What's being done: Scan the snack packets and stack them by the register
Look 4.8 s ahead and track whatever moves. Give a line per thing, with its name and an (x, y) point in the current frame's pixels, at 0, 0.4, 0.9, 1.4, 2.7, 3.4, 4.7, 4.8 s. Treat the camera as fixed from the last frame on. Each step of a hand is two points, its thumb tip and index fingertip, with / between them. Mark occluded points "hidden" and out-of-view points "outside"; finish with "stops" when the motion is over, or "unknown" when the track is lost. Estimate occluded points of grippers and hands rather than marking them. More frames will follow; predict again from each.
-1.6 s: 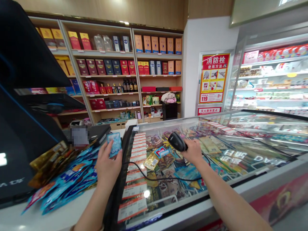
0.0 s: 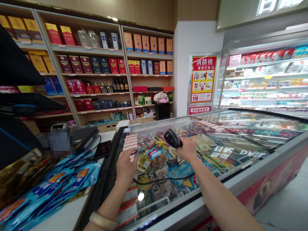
black barcode scanner: (173, 139) (181, 135) (176, 137) (172, 140) (156, 160) (176, 137) stops
small blue snack packet: (138, 151) (153, 153) stops
small blue snack packet: hidden hidden hidden (91, 167) (129, 155) (149, 153) (147, 148) (147, 148)
left hand: (136, 154)/(137, 150) (148, 161)/(153, 155) (117, 162)/(112, 162) (103, 168)/(98, 163) (129, 158)/(124, 153) (139, 154)/(143, 150) (102, 166)/(95, 160) (102, 166)/(95, 160)
right hand: (176, 146)/(176, 142) (183, 142)/(184, 139) (180, 145)/(180, 139) (177, 148)/(175, 144) (163, 163)/(159, 158) (179, 145)/(178, 141) (180, 144)/(180, 138) (180, 145)/(180, 139)

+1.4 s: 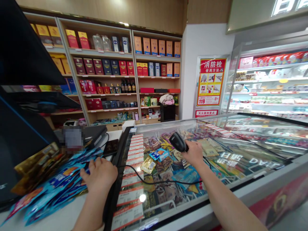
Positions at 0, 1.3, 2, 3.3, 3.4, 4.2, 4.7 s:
black barcode scanner: (179, 142) (162, 161) (182, 140) (183, 139) (183, 139) (176, 145) (172, 148)
small blue snack packet: (100, 163) (136, 154) (155, 154) (153, 148) stops
small blue snack packet: hidden hidden hidden (97, 163) (97, 163) (138, 162) (135, 159)
left hand: (111, 165)/(106, 160) (136, 157)/(131, 152) (145, 154)/(149, 151) (110, 163)/(104, 157) (109, 163)/(103, 157) (140, 165)/(136, 150) (133, 161)/(129, 159)
right hand: (183, 150)/(181, 146) (169, 165)/(165, 159) (185, 148)/(184, 144) (186, 147)/(186, 141) (187, 147)/(186, 142) (178, 152)/(178, 148) (176, 155)/(176, 151)

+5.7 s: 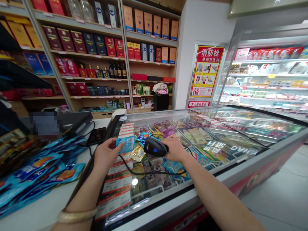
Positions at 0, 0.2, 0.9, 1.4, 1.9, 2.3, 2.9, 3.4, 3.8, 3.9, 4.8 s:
black barcode scanner: (155, 147) (157, 145) (178, 129) (171, 132) (163, 139) (163, 139) (160, 141) (156, 145) (157, 145) (156, 145) (169, 134)
small blue snack packet: (126, 144) (126, 143) (147, 138) (145, 137) (145, 137) (145, 137) (145, 137) hidden hidden hidden hidden
small blue snack packet: hidden hidden hidden hidden (80, 141) (88, 140) (118, 133) (128, 138) (128, 138) (129, 138) (146, 139)
left hand: (125, 142)/(122, 142) (124, 142)/(121, 142) (143, 146)/(143, 139) (115, 141)/(112, 133) (92, 140)/(85, 134) (97, 139)/(97, 140) (118, 139)/(113, 136) (125, 142)/(125, 140) (126, 142)/(126, 140) (126, 142)/(126, 141) (128, 140)/(128, 133)
right hand: (162, 154)/(159, 149) (163, 151)/(161, 146) (180, 135)/(181, 132) (175, 139)/(175, 136) (166, 145)/(165, 141) (164, 145)/(164, 141) (161, 149)/(161, 142) (161, 151)/(158, 144) (161, 151)/(159, 145) (161, 151)/(160, 146) (172, 141)/(172, 138)

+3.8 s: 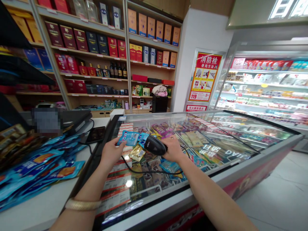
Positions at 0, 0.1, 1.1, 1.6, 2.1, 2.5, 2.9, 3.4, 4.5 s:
black barcode scanner: (155, 146) (155, 146) (168, 135) (166, 136) (143, 146) (147, 146) (147, 147) (148, 145) (148, 142)
small blue snack packet: (128, 138) (128, 138) (145, 139) (145, 139) hidden hidden hidden hidden hidden
small blue snack packet: hidden hidden hidden hidden hidden (68, 150) (74, 148) hidden (123, 136)
left hand: (126, 142)/(126, 140) (126, 142)/(126, 140) (128, 140)/(128, 133) (89, 143)/(80, 138) (82, 144)/(74, 141) (89, 143)/(85, 140) (100, 144)/(93, 139) unknown
right hand: (160, 151)/(158, 146) (160, 151)/(158, 147) (171, 142)/(171, 139) (169, 143)/(169, 139) (149, 151)/(146, 145) (151, 151)/(149, 146) (151, 152)/(149, 146) (151, 151)/(150, 144) (151, 150)/(152, 144)

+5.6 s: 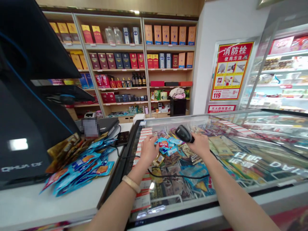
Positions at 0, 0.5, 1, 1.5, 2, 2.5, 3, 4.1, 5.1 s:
black barcode scanner: (184, 134) (175, 141) (173, 143) (172, 143) (163, 157) (159, 161) (159, 161) (196, 129) (180, 136)
small blue snack packet: hidden (104, 144) (108, 133) (128, 141) (135, 146) (136, 148) (137, 148) (165, 140) (164, 145)
left hand: (156, 144)/(157, 138) (110, 150)/(105, 148) (116, 147)/(117, 136) (128, 143)/(128, 136) (135, 148)/(137, 141) (136, 149)/(138, 144) (136, 147)/(141, 140) (164, 141)/(163, 135) (88, 161)/(84, 153)
right hand: (187, 141)/(187, 138) (179, 148)/(177, 144) (178, 150)/(176, 145) (175, 150)/(174, 144) (169, 162)/(165, 155) (167, 165)/(162, 158) (167, 165)/(162, 159) (197, 136)/(199, 134) (184, 143)/(184, 139)

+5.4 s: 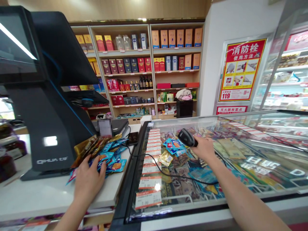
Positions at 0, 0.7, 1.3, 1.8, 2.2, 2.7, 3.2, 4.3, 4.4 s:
black barcode scanner: (187, 138) (183, 141) (177, 146) (173, 152) (173, 151) (173, 151) (173, 150) (198, 133) (198, 134)
small blue snack packet: hidden (106, 158) (150, 140) (155, 145) (155, 145) (154, 145) (154, 145) (177, 141) (174, 142)
left hand: (104, 162)/(102, 156) (106, 160)/(105, 157) (150, 145)/(146, 142) (151, 147)/(150, 147) (151, 148)/(150, 147) (151, 148)/(150, 147) (151, 148)/(150, 147) (173, 146)/(172, 139) (173, 146)/(172, 139)
right hand: (191, 145)/(191, 141) (187, 148)/(185, 144) (182, 153)/(179, 146) (180, 157)/(176, 150) (180, 158)/(176, 150) (178, 158)/(176, 150) (178, 157)/(176, 150) (199, 140)/(201, 137) (198, 140)/(201, 137)

